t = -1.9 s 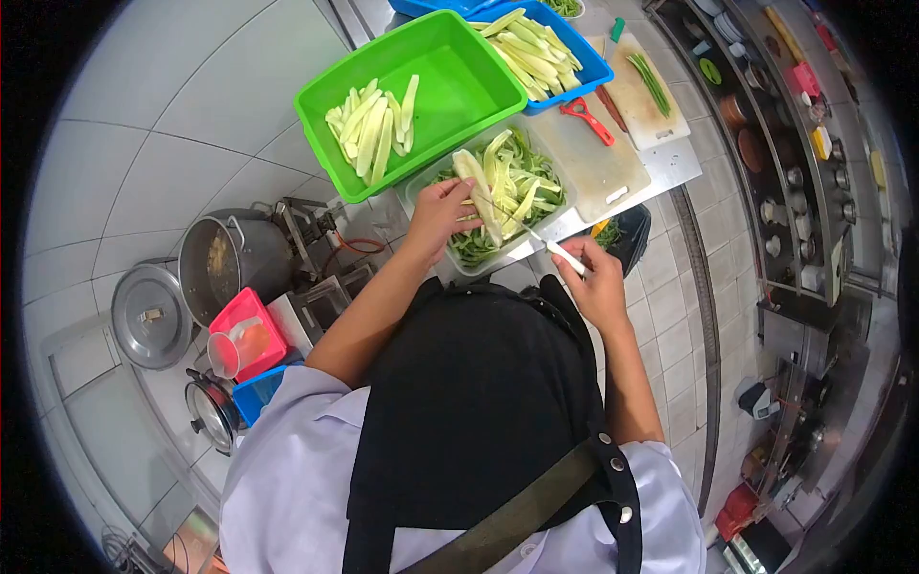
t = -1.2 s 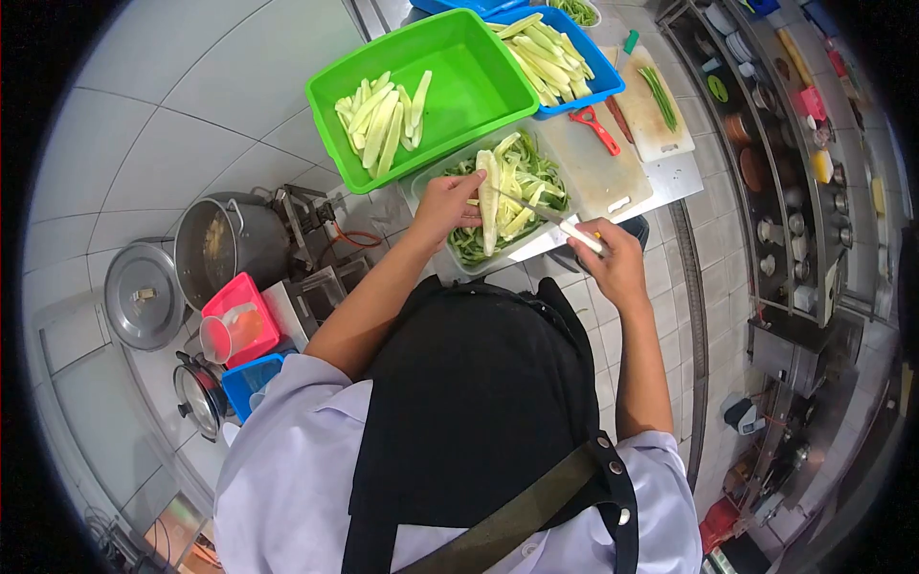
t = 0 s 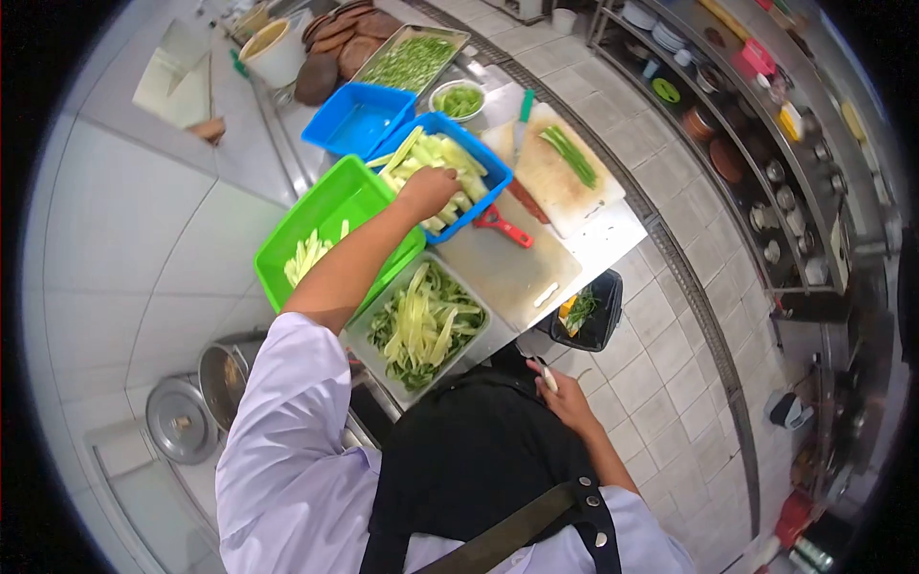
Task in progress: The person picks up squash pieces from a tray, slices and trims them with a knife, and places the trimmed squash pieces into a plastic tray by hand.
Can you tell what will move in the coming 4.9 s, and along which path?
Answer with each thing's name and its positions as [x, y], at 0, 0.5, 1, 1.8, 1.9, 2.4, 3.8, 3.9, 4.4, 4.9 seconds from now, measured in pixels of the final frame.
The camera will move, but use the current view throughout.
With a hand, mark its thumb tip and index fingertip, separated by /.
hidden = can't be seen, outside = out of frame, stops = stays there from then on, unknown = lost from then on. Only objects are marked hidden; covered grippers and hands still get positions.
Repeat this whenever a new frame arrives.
white-handled knife: [541, 367] [563, 394] [601, 365] [423, 315] [417, 323] [420, 318] [440, 322] [444, 322] [460, 329] [470, 332]
peeled pale squash piece: hidden hidden [414, 155] [389, 365] [392, 364] [403, 352] [403, 327] [400, 328] [395, 325] [390, 326]
left hand: [447, 190]/[453, 191] [445, 194]/[449, 186] [422, 165]/[413, 144] [359, 341]/[374, 313] [358, 343]/[371, 315] [370, 330]/[381, 301] [366, 310]/[370, 286] [364, 311]/[368, 287] [359, 305]/[367, 284] [353, 305]/[362, 284]
right hand: [536, 382]/[530, 367] [558, 404]/[559, 402] [594, 378]/[596, 376] [449, 327]/[417, 305] [435, 328]/[404, 309] [439, 324]/[406, 305] [455, 328]/[425, 305] [461, 327]/[431, 305] [477, 332]/[444, 314] [486, 336]/[455, 323]

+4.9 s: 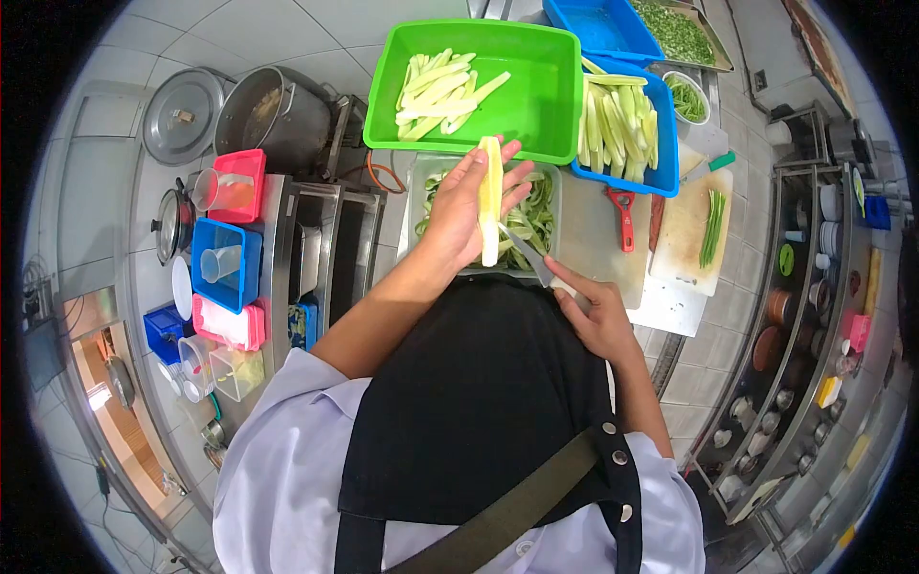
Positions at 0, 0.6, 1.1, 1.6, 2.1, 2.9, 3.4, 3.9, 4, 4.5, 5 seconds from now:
white-handled knife: [550, 278] [550, 290] [550, 297] [556, 210] [604, 182] [585, 226] [586, 236] [586, 240] [584, 243] [574, 253] [577, 258]
peeled pale squash piece: [491, 201] [492, 206] [481, 183] [502, 194] [539, 235] [513, 201] [516, 203] [514, 198] stops
left hand: [481, 151]/[502, 141] [488, 155]/[511, 152] [467, 134]/[490, 130] [461, 158]/[487, 142] [488, 185]/[546, 208] [507, 180]/[533, 165] [512, 180]/[539, 166] [511, 178]/[537, 165] [509, 178]/[535, 165] [501, 170]/[532, 161] [504, 169]/[533, 166]
right hand: [559, 295]/[547, 258] [561, 304]/[547, 272] [565, 315]/[545, 287] [534, 242]/[563, 193] [593, 221]/[610, 169] [593, 248]/[588, 206] [597, 254]/[588, 217] [598, 258]/[589, 219] [595, 262]/[585, 225] [585, 269]/[575, 234] [590, 272]/[578, 239]

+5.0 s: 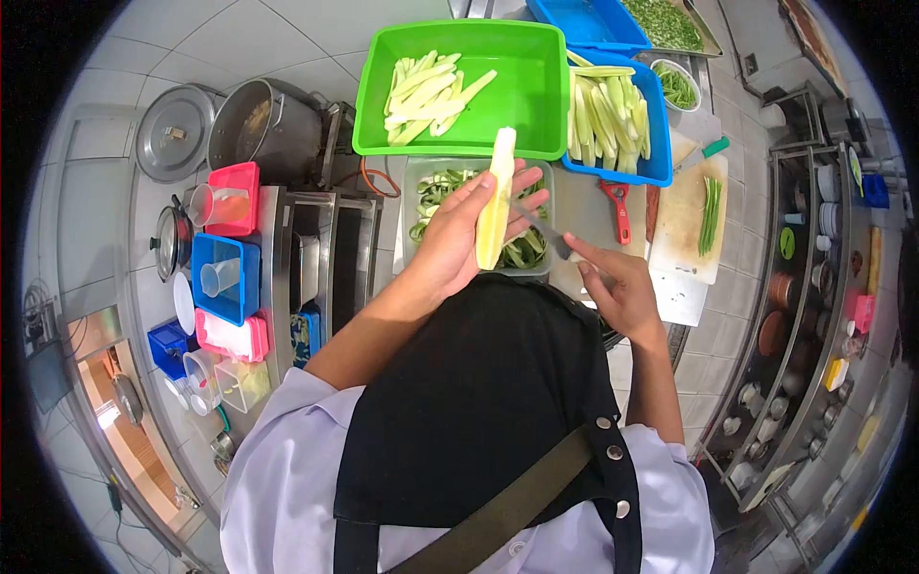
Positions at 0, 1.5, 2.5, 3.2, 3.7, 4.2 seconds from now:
white-handled knife: [570, 254] [543, 278] [554, 255] [572, 270] [584, 290] [593, 322]
peeled pale squash piece: [497, 198] [465, 178] [455, 170] [453, 206] [419, 79] hidden
left hand: [490, 170]/[521, 164] [449, 157]/[472, 143] [478, 167]/[458, 140] [468, 209]/[465, 199] [429, 95]/[407, 53] [584, 117]/[587, 120]
right hand: [585, 267]/[570, 235] [555, 289]/[540, 260] [566, 267]/[557, 236] [588, 283]/[576, 255] [593, 303]/[587, 277] [596, 338]/[599, 309]

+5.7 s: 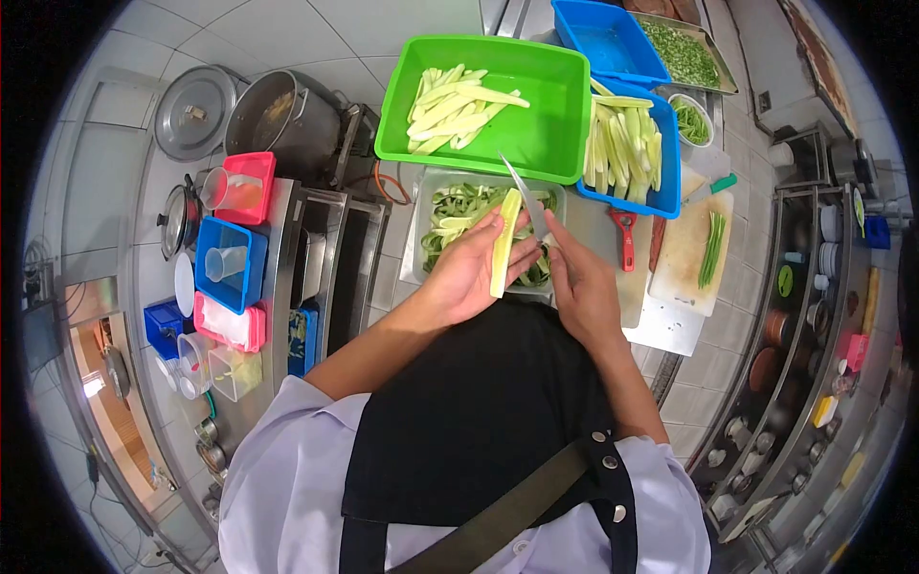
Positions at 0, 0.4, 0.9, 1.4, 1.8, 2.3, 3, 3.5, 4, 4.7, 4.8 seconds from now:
white-handled knife: [543, 234] [552, 238] [542, 254] [551, 264] [552, 258] [550, 270] [552, 283] [565, 259] [557, 270] [558, 293] [560, 296]
peeled pale squash piece: [504, 243] [516, 246] [509, 238] [511, 239] [522, 242] [516, 238] [508, 238] [538, 230] [530, 219] [519, 215] [518, 216]
left hand: [500, 216]/[518, 201] [514, 219]/[534, 205] [506, 209]/[529, 194] [510, 210]/[531, 197] [523, 212]/[546, 201] [516, 208]/[538, 198] [512, 200]/[533, 192] [539, 229]/[553, 207] [531, 218]/[544, 196] [521, 204]/[532, 192] [523, 205]/[536, 193]
right hand: [554, 253]/[550, 212] [557, 259]/[559, 216] [547, 269]/[545, 230] [560, 279]/[553, 243] [560, 274]/[556, 237] [559, 287]/[553, 251] [562, 297]/[556, 261] [573, 276]/[572, 238] [564, 289]/[559, 252] [571, 305]/[557, 275] [572, 306]/[558, 275]

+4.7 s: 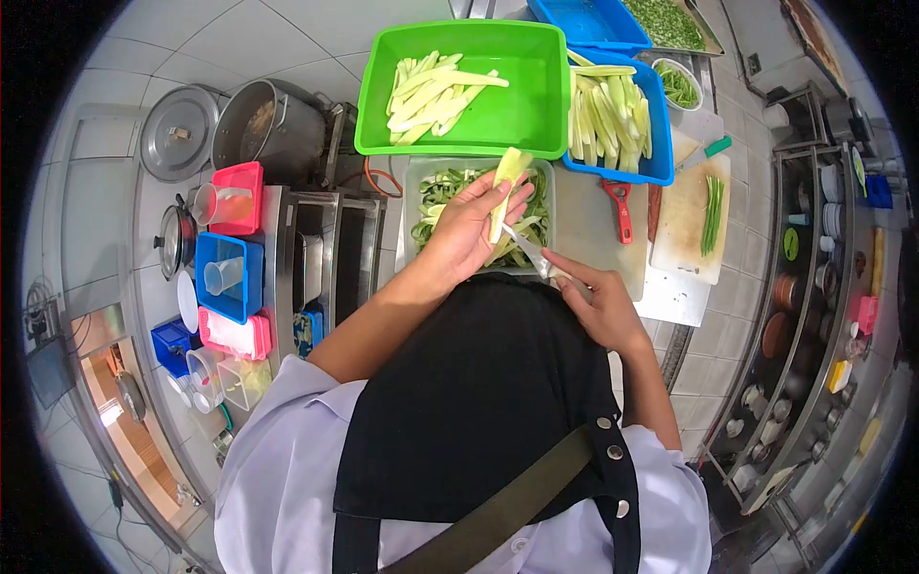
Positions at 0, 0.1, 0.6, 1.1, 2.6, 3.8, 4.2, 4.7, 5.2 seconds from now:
white-handled knife: [550, 271] [553, 274] [555, 275] [556, 282] [581, 287] [559, 257] [583, 249] [594, 291] [611, 353]
left hand: [503, 183]/[515, 169] [505, 184]/[518, 171] [501, 179]/[511, 167] [495, 178]/[503, 170] [479, 204]/[472, 221] [483, 234]/[471, 219] [411, 107]/[400, 102] [597, 153]/[597, 138] [619, 149]/[640, 149]
right hand: [564, 283]/[547, 253] [566, 283]/[549, 253] [568, 286]/[552, 259] [569, 290]/[552, 262] [594, 302]/[583, 276] [570, 275]/[558, 243] [593, 274]/[586, 239] [598, 315]/[602, 280] [606, 376]/[621, 347]

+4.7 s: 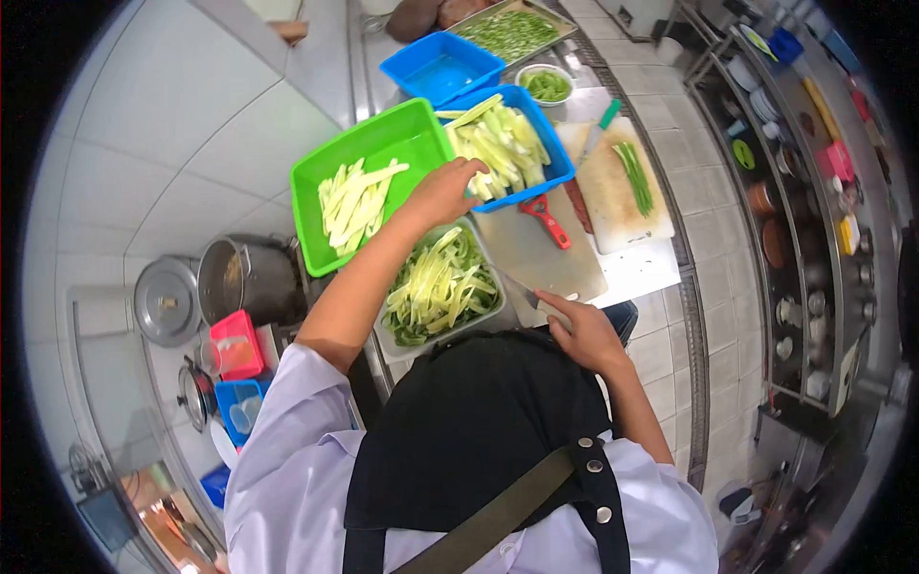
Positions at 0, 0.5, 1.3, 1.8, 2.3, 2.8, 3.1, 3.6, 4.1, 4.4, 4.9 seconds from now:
white-handled knife: [537, 303] [584, 348] [560, 371] [451, 330] [401, 306] [434, 310] [447, 320] [456, 332] [454, 340] [455, 345] [460, 356]
peeled pale squash piece: hidden hidden [462, 118] [411, 308] [382, 314] [406, 319] [423, 321] [435, 311] [426, 302] [419, 297] [423, 306]
left hand: [484, 188]/[479, 176] [513, 172]/[530, 161] [465, 110]/[468, 104] [397, 272]/[422, 253] [365, 279]/[391, 263] [390, 276]/[420, 265] [408, 275]/[438, 267] [416, 269]/[443, 257] [405, 262]/[428, 249] [397, 257]/[419, 245] [411, 262]/[436, 255]
right hand: [552, 321]/[540, 291] [589, 371]/[591, 339] [558, 391]/[568, 359] [459, 348]/[452, 305] [416, 320]/[391, 281] [446, 326]/[430, 289] [457, 339]/[447, 299] [465, 349]/[459, 307] [461, 359]/[455, 319] [464, 363]/[455, 326] [477, 370]/[454, 335]

